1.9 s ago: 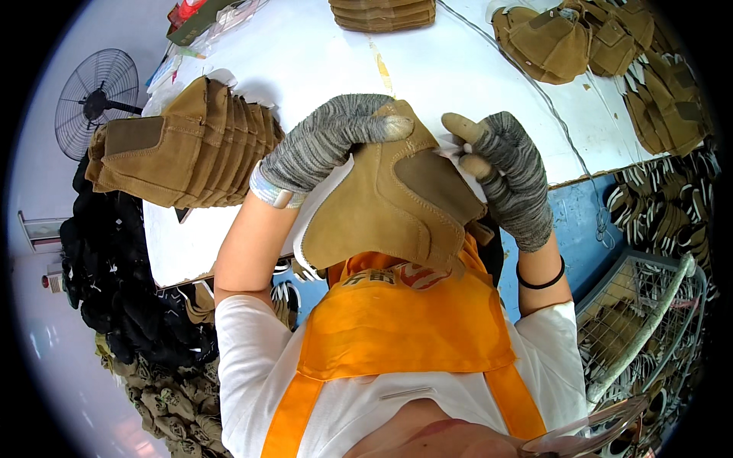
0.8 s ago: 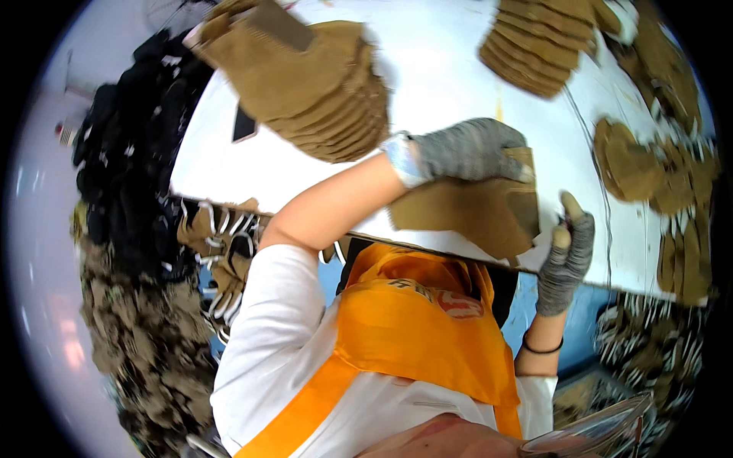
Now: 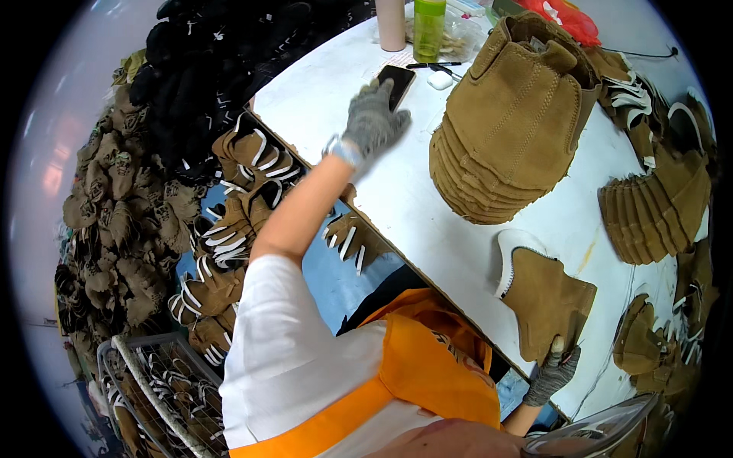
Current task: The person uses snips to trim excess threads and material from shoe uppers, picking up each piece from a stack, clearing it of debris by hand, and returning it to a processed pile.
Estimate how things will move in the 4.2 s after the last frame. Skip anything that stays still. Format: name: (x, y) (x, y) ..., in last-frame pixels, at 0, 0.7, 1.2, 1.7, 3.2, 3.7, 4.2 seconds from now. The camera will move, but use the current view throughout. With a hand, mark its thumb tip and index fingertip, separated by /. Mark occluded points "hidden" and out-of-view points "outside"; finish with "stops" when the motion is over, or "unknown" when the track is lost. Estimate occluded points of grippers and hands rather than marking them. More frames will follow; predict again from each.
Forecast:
brown suede shoe upper: (543, 298) (547, 298) (547, 301) (550, 302) (551, 361) (567, 316) (582, 307)
left hand: (402, 110)/(386, 81) (412, 88)/(385, 61) (427, 228)/(425, 214) (445, 253)/(443, 244) (520, 374)/(537, 353) (569, 317)/(585, 293) (575, 282)/(590, 266)
right hand: (559, 339)/(564, 341) (559, 341)/(563, 345) (562, 343)/(560, 349) (563, 341)/(568, 345) (586, 380)/(581, 358) (595, 358)/(587, 330) (596, 369)/(603, 334)

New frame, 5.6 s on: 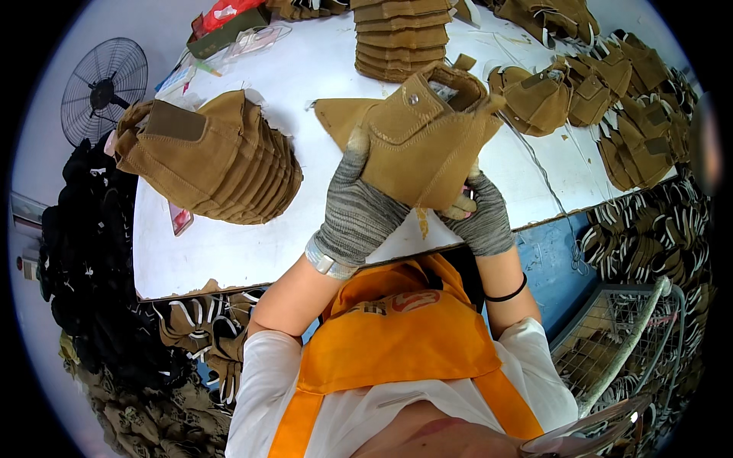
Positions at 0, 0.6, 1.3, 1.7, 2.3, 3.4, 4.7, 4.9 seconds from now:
pink-handled thread snips: (466, 192) (563, 162) (475, 144) (472, 151) (468, 155) (462, 158) (466, 158) (470, 160)
brown suede shoe upper: (421, 143) (399, 150) (391, 162) (398, 162) (405, 169) (404, 174) (409, 174) (411, 175)
left hand: (348, 133)/(403, 120) (401, 191)/(397, 154) (404, 196)/(398, 156) (390, 178)/(399, 144) (392, 180)/(403, 146) (388, 175)/(401, 146) (384, 171)/(400, 150) (388, 169)/(405, 152)
right hand: (467, 161)/(451, 162) (577, 159)/(543, 125) (486, 165)/(480, 116) (485, 172)/(471, 122) (486, 175)/(465, 126) (488, 169)/(468, 138) (484, 167)/(459, 133) (486, 166)/(461, 131)

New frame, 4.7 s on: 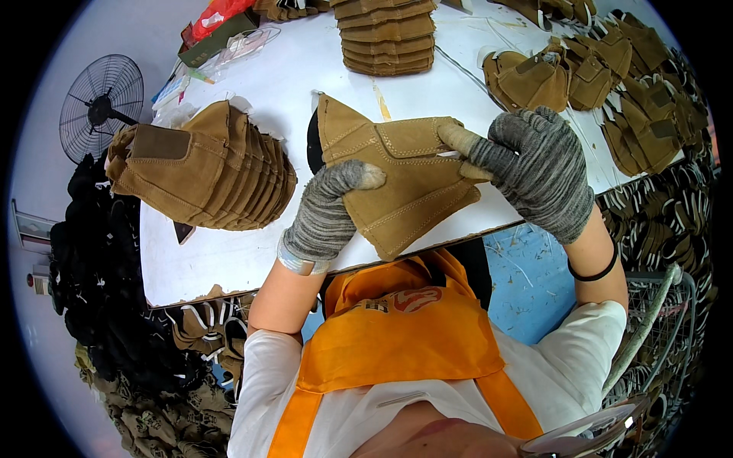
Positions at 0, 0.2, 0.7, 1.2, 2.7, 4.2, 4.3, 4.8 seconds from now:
pink-handled thread snips: (454, 155) (457, 156) (457, 157) (446, 156) hidden (214, 81) (212, 82) (236, 91)
brown suede shoe upper: (395, 174) (397, 175) (396, 176) (400, 176) (340, 176) (129, 161) (127, 164) (152, 159)
stack of brown shoe uppers: (204, 167) (204, 167) (204, 167) (204, 167) (204, 167) (204, 167) (204, 167) (223, 189)
left hand: (368, 174)/(387, 149) (370, 172)/(390, 152) (371, 175)/(392, 145) (369, 170)/(393, 143) (287, 170)/(352, 121) (112, 190)/(102, 171) (97, 187)/(82, 164) (157, 147)/(122, 129)
right hand: (475, 162)/(444, 128) (477, 161)/(445, 127) (477, 162)/(444, 132) (485, 157)/(450, 138) (418, 183)/(414, 154) (209, 100)/(211, 104) (211, 99)/(213, 104) (236, 107)/(232, 114)

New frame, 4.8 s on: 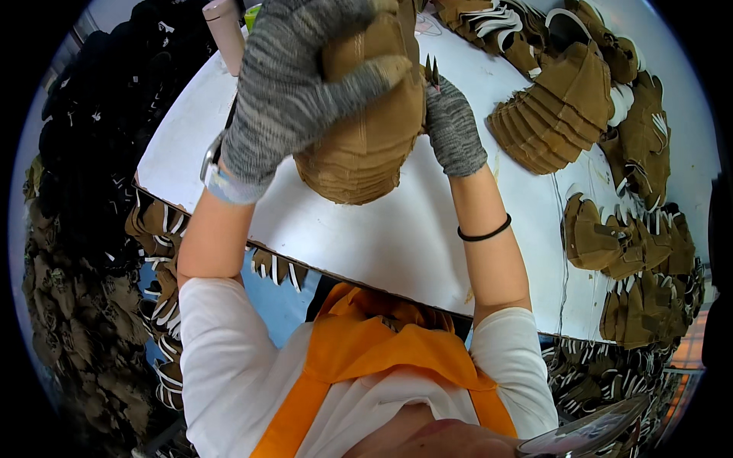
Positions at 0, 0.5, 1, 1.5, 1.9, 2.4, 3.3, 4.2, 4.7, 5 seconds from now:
pink-handled thread snips: (432, 73) (441, 158) (393, 217) (392, 207) (405, 185) (396, 200) (384, 240) (425, 183) (417, 177) (422, 168)
stack of brown shoe uppers: (355, 149) (353, 121) (356, 137) (362, 140) (364, 131) (351, 114) (356, 147) (357, 144) (353, 141) (344, 139)
left hand: (393, 65)/(382, 0) outside outside outside (322, 0)/outside (425, 17)/(405, 9) (381, 59)/(362, 62) (386, 62)/(358, 61) (376, 61)/(356, 60) (352, 53)/(329, 50)
right hand: (421, 86)/(405, 85) (424, 156)/(416, 163) (390, 215)/(380, 191) (388, 208)/(391, 180) (387, 193)/(412, 156) (357, 208)/(397, 152) (367, 247)/(384, 202) (400, 178)/(433, 146) (398, 174)/(420, 141) (400, 172)/(410, 146)

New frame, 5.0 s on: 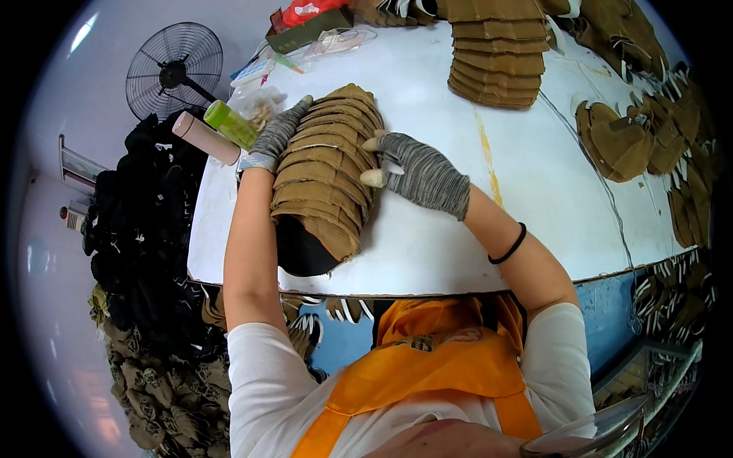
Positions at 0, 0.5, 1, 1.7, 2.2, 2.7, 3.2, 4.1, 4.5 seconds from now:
pink-handled thread snips: (389, 167) (404, 126) (562, 227) (562, 235) (563, 239) (583, 248) (600, 249) (636, 252) (617, 248)
brown suede shoe upper: outside outside outside outside outside (530, 217) (529, 207) (560, 187) (560, 186)
left hand: (299, 100)/(287, 107) (308, 101)/(303, 113) (306, 105)/(298, 103) outside unknown
right hand: (364, 182)/(374, 153) (401, 115)/(403, 121) (559, 223)/(562, 217) (558, 229)/(561, 224) (560, 232)/(563, 224) (596, 229)/(585, 212) (584, 245)/(590, 219) (637, 257)/(632, 248) (632, 244)/(601, 238)

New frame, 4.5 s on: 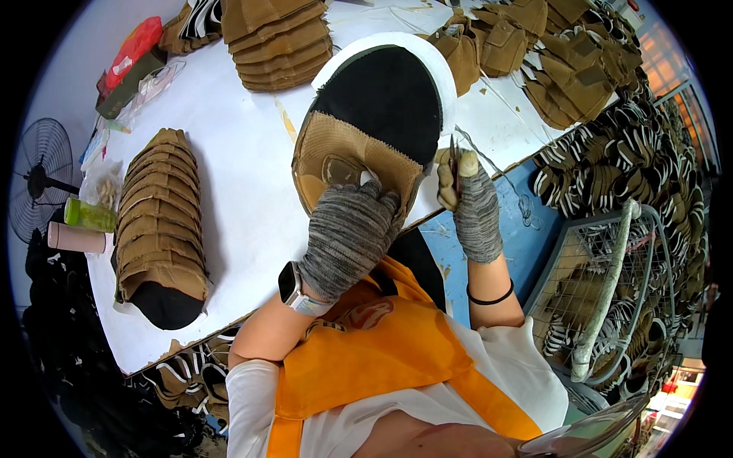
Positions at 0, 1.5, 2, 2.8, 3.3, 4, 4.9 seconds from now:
pink-handled thread snips: (455, 163) (405, 148) (412, 141) (419, 160) (409, 163) (419, 179) (432, 171)
brown suede shoe upper: (372, 132) (324, 141) (321, 138) (331, 138) (356, 155) (334, 151) (333, 148)
left hand: (396, 215)/(383, 201) (250, 196)/(291, 151) (248, 168)/(295, 143) (291, 199)/(291, 166) (312, 206)/(310, 176) (294, 203)/(291, 166) (288, 201)/(290, 166)
right hand: (469, 151)/(433, 161) (398, 156)/(370, 149) (390, 144)/(374, 137) (383, 160)/(387, 153) (387, 177)/(395, 166) (382, 183)/(391, 174) (400, 163)/(400, 150)

